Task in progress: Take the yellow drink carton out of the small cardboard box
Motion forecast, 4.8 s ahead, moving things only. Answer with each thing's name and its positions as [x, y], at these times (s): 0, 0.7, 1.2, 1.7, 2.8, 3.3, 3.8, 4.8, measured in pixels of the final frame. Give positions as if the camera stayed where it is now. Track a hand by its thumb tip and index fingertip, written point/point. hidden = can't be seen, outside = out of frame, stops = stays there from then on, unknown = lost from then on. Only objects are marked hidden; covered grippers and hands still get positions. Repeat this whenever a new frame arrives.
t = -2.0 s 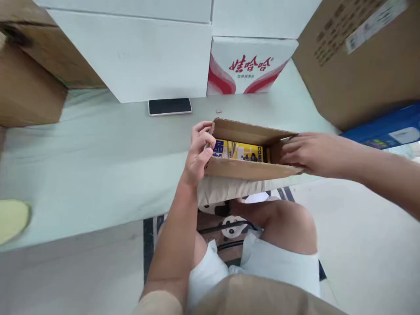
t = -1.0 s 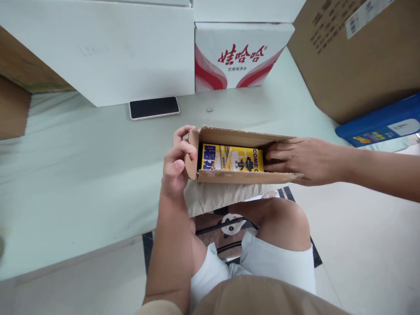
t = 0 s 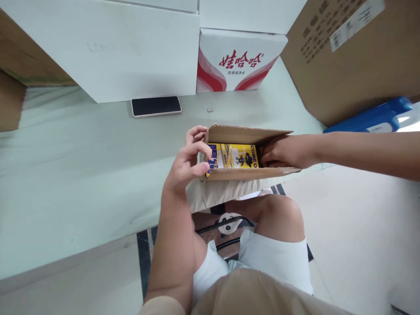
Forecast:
yellow drink carton: hidden [236, 160] [237, 162] [241, 165] [243, 169] [244, 168] [241, 167] hidden
small open cardboard box: [246, 155] [253, 154] [255, 155] [259, 156] [263, 160] [263, 159] [262, 157] [259, 156]
left hand: [210, 170]/[204, 162] [231, 174]/[222, 159] [233, 183]/[224, 164] [234, 183]/[225, 165] [236, 184]/[228, 167] [237, 182]/[229, 166] [238, 179]/[229, 166] [240, 176]/[231, 164]

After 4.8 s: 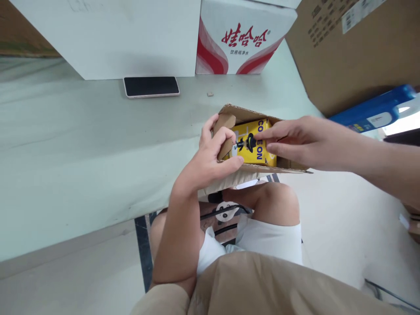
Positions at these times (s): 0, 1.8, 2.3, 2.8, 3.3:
yellow drink carton: hidden hidden [267, 275] [174, 139] [175, 141]
small open cardboard box: [259, 143] [257, 123] stops
left hand: [242, 159]/[233, 147] [249, 234]/[245, 176] outside/[245, 254] [195, 160]/[174, 144] [184, 152]/[171, 144]

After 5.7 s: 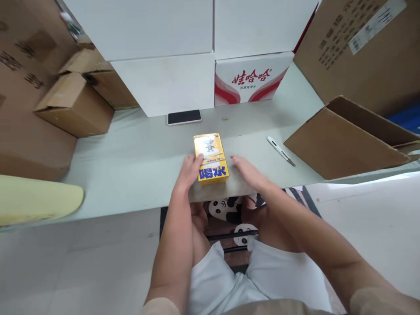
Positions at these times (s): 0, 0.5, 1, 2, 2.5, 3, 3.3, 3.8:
yellow drink carton: [211, 157] [235, 129] [343, 32] [282, 82] [282, 82] [282, 82] [282, 82] hidden
small open cardboard box: [348, 142] [348, 142] [348, 142] [348, 142] [348, 142] [314, 105] [306, 87] [296, 74]
left hand: [205, 153]/[206, 160] [217, 143]/[214, 128] [218, 143]/[217, 153] [217, 153]/[208, 162] [214, 151]/[205, 160] [213, 153]/[204, 161] [210, 146]/[202, 156] [219, 144]/[211, 153]

